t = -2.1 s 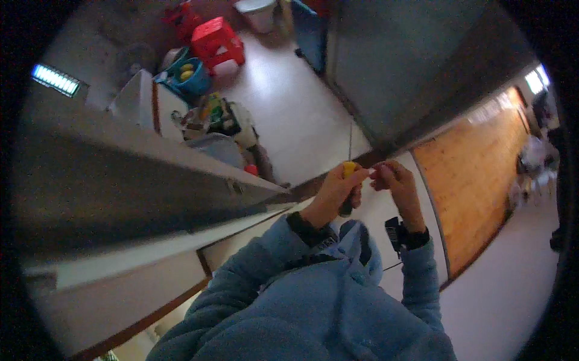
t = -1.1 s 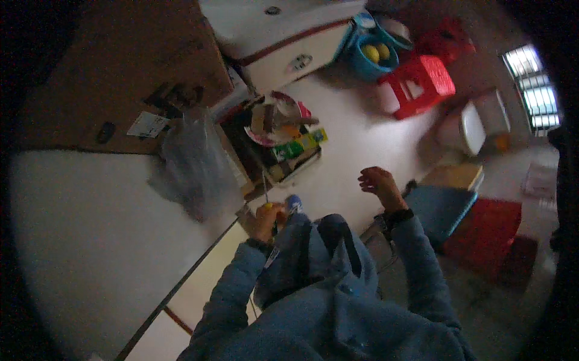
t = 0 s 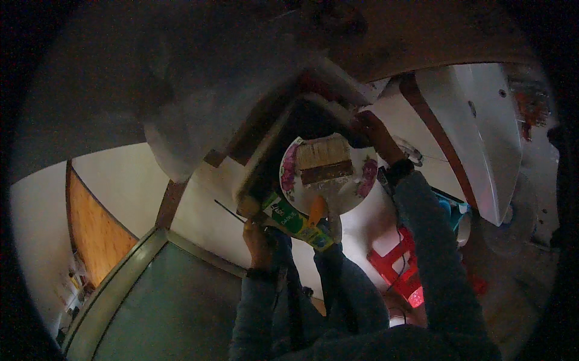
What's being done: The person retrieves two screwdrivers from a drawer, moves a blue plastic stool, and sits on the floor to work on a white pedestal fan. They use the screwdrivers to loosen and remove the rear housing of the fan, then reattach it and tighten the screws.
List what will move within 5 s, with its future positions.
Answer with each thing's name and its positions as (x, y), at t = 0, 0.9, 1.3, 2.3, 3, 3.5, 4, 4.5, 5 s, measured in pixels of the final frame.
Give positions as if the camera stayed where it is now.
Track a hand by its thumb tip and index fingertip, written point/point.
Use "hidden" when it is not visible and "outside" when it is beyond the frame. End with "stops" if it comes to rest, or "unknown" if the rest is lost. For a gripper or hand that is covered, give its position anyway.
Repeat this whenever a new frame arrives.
yellow and green screwdriver: (247, 223) (222, 283) hidden hidden hidden (271, 221) (258, 245) (148, 298) (34, 249)
green and orange screwdriver: hidden hidden hidden (339, 183) (348, 184) (388, 144) (425, 175) (195, 312) (50, 254)
plastic tray with plate and paintbrush: (306, 170) (269, 236) (282, 243) (291, 236) (285, 222) (316, 185) (331, 197) (331, 197) hidden
left hand: (259, 221)/(261, 218) (230, 286)/(226, 283) (241, 289)/(238, 288) (248, 286)/(247, 279) (244, 264)/(243, 257) (277, 217)/(265, 211) (260, 238)/(262, 227) (148, 291)/(151, 286) (30, 238)/(33, 237)
right hand: (353, 123)/(353, 117) (310, 198)/(307, 188) (296, 161)/(286, 146) (304, 142)/(294, 135) (345, 190)/(336, 186) (382, 153)/(376, 150) (424, 177)/(423, 174) (194, 317)/(199, 316) (47, 256)/(57, 261)

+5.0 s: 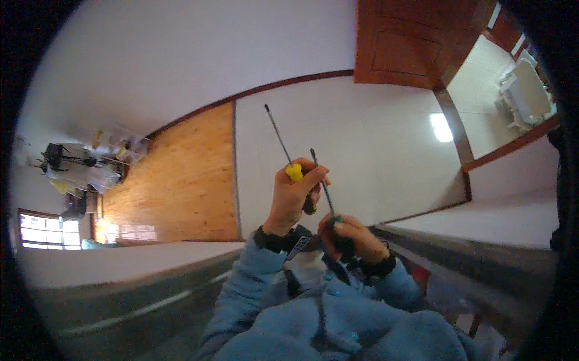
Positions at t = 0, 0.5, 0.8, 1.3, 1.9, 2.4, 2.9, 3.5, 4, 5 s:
yellow and green screwdriver: (294, 171) (356, 33) (435, 47) (452, 48) (454, 27) (374, 5) outside outside outside outside
green and orange screwdriver: (337, 224) (393, 74) (472, 97) (496, 83) (502, 97) (486, 49) (448, 3) outside (375, 6) outside
left hand: (322, 169)/(321, 170) (373, 38)/(369, 39) (444, 52)/(441, 56) (449, 43)/(456, 55) (450, 19)/(457, 30) outside/(383, 8) outside outside outside outside
right hand: (338, 224)/(324, 231) (402, 80)/(393, 83) (477, 102)/(471, 102) (504, 95)/(494, 87) (510, 102)/(501, 101) (496, 56)/(489, 58) (452, 5)/(447, 7) outside (371, 5)/(371, 7) outside

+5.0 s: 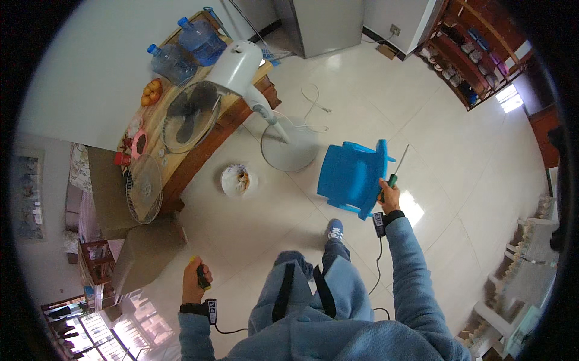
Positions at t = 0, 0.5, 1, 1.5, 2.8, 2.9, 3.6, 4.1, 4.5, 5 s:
yellow and green screwdriver: (198, 265) (195, 220) (194, 176) (211, 159) (243, 124) (243, 123) (241, 120) (240, 121) (242, 119) (242, 111)
green and orange screwdriver: (392, 181) (428, 206) (352, 56) (279, 22) (294, 77) (294, 77) (297, 79) (296, 81) (297, 81) (294, 68)
small blue plastic chair: (355, 177) (379, 185) (359, 115) (359, 115) hidden hidden hidden hidden hidden hidden
white pedestal fan: (249, 90) (249, 90) (249, 90) (249, 90) (241, 94) (241, 94) (241, 95) (238, 97) (239, 95) (243, 90)
left hand: (196, 259)/(199, 266) (198, 210)/(196, 221) (195, 166)/(199, 173) (219, 150)/(223, 151) (233, 115)/(237, 117) (234, 115)/(238, 117) (235, 112)/(232, 111) (237, 111)/(231, 109) (241, 109)/(236, 108) (245, 101)/(238, 98)
right hand: (382, 181)/(384, 184) (418, 205)/(421, 208) (355, 53)/(352, 59) (284, 17)/(274, 26) (302, 78)/(298, 80) (302, 78)/(298, 79) (306, 80)/(302, 81) (305, 81)/(301, 81) (307, 85)/(300, 78) (305, 69)/(300, 64)

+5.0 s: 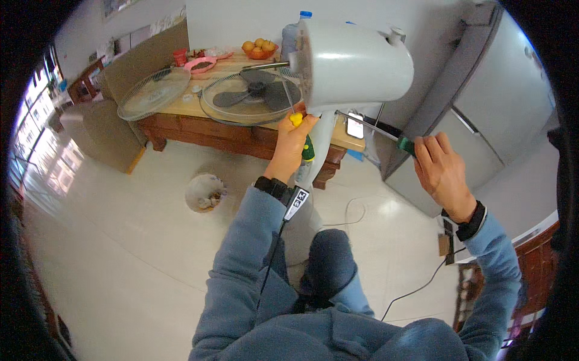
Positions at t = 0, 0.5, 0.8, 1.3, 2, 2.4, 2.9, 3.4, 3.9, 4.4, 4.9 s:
green and orange screwdriver: (406, 144) (407, 153) (414, 151) (415, 140) (403, 158) (409, 154) (411, 142) (414, 135) (405, 156) (408, 151) (400, 143)
white pedestal fan: (330, 99) (343, 90) (346, 91) (344, 90) (341, 90) (341, 93) (341, 95) (338, 93) (341, 92) (338, 94) (337, 98)
left hand: (315, 117)/(313, 106) (324, 113)/(323, 101) (324, 112)/(325, 103) (323, 113)/(323, 104) (322, 112)/(321, 102) (321, 114)/(320, 104) (319, 114)/(317, 103) (319, 113)/(316, 104) (320, 114)/(317, 104) (318, 114)/(316, 105) (302, 112)/(302, 111)
right hand: (415, 161)/(419, 147) (415, 154)/(408, 165) (418, 165)/(423, 144) (416, 154)/(418, 141) (406, 159)/(397, 168) (415, 162)/(404, 161) (415, 167)/(416, 143) (418, 157)/(420, 140) (422, 152)/(403, 158) (412, 160)/(406, 161) (407, 157)/(415, 145)

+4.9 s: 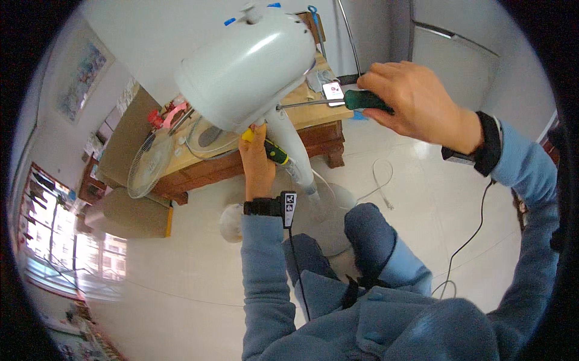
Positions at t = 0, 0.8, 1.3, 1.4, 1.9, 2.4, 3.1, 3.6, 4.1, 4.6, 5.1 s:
yellow and green screwdriver: (259, 142) (249, 148) (247, 149) (248, 148) (242, 152) (238, 154) (238, 157) (242, 152) (245, 153) (246, 153) (251, 150)
green and orange screwdriver: (356, 100) (351, 120) (378, 101) (365, 105) (343, 110) (356, 108) (359, 115) (354, 104) (353, 104) (340, 105) (352, 118)
white pedestal fan: (264, 99) (234, 108) (224, 107) (224, 106) (214, 108) (203, 109) (203, 110) (208, 112) (214, 114) (218, 113) (229, 112)
left hand: (257, 122)/(260, 120) (246, 126)/(247, 119) (241, 127)/(244, 120) (242, 126)/(245, 118) (237, 131)/(238, 123) (230, 130)/(233, 122) (228, 133)/(232, 123) (236, 130)/(238, 120) (241, 131)/(241, 123) (242, 129)/(243, 122) (247, 127)/(248, 119)
right hand: (372, 110)/(374, 93) (366, 146)/(357, 127) (402, 83)/(383, 89) (379, 118)/(371, 123) (363, 121)/(357, 111) (367, 120)/(363, 105) (372, 135)/(369, 123) (371, 122)/(366, 115) (372, 122)/(369, 95) (363, 127)/(365, 113) (365, 122)/(369, 129)

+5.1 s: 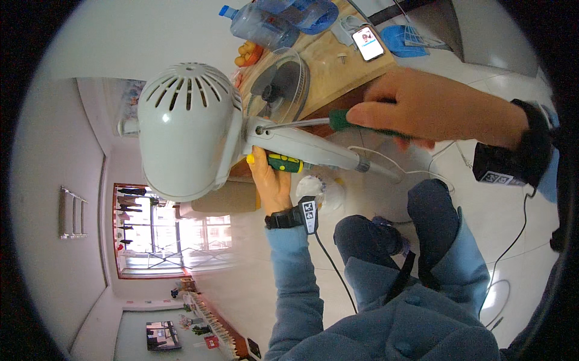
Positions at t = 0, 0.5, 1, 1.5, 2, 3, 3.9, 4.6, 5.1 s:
yellow and green screwdriver: (269, 161) (273, 154) (279, 145) (272, 140) (271, 136) (273, 134) (274, 135) (285, 148) (267, 168)
green and orange screwdriver: (342, 119) (344, 109) (362, 90) (353, 80) (330, 90) (324, 21) (250, 78) (222, 62) (291, 27)
white pedestal fan: (233, 134) (245, 123) (261, 107) (266, 99) (261, 96) (261, 88) (245, 108) (243, 118) (223, 147)
left hand: (254, 144)/(259, 127) (262, 138)/(262, 128) (269, 128)/(269, 119) (277, 128)/(275, 118) (271, 123)/(269, 110) (272, 122)/(271, 107) (270, 125)/(272, 109) (277, 136)/(276, 126) (251, 154)/(255, 135)
right hand: (358, 124)/(377, 123) (366, 124)/(383, 116) (378, 107)/(380, 89) (378, 88)/(363, 70) (357, 92)/(327, 76) (274, 31)/(301, 18) (192, 66)/(226, 68) (191, 94)/(219, 72) (273, 56)/(261, 48)

